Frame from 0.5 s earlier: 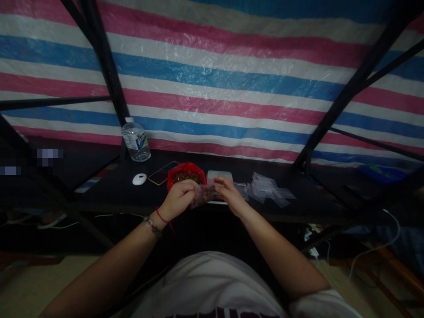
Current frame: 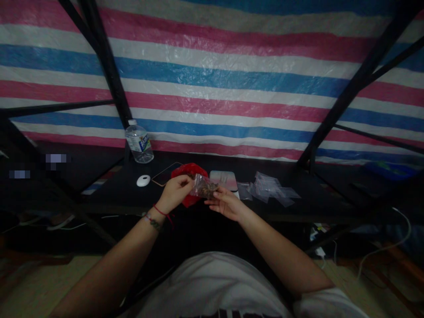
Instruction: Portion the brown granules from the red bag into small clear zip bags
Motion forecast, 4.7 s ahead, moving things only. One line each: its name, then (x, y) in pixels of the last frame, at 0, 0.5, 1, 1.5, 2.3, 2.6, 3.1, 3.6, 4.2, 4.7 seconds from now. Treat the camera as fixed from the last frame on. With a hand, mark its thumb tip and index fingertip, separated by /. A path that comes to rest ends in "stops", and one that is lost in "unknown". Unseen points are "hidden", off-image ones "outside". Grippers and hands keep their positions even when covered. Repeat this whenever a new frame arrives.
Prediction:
small clear zip bag: (205, 187) (208, 186) (209, 187) (198, 161) (192, 170) (211, 162) (216, 189) (210, 209) (266, 174) (261, 185)
left hand: (195, 183)/(192, 189) (200, 186)/(201, 182) (200, 185)/(203, 184) (185, 201)/(186, 201) (182, 194)/(184, 197) (179, 201)/(186, 203) (212, 195)/(210, 187) (210, 193)/(210, 194) (194, 183)/(194, 182) (193, 194)/(194, 181)
right hand: (212, 194)/(211, 189) (212, 193)/(211, 188) (215, 189)/(215, 185) (205, 163)/(207, 157) (195, 158)/(192, 158) (219, 153)/(219, 151) (220, 183)/(220, 177) (214, 200)/(212, 197) (276, 171)/(280, 167) (263, 175)/(262, 178)

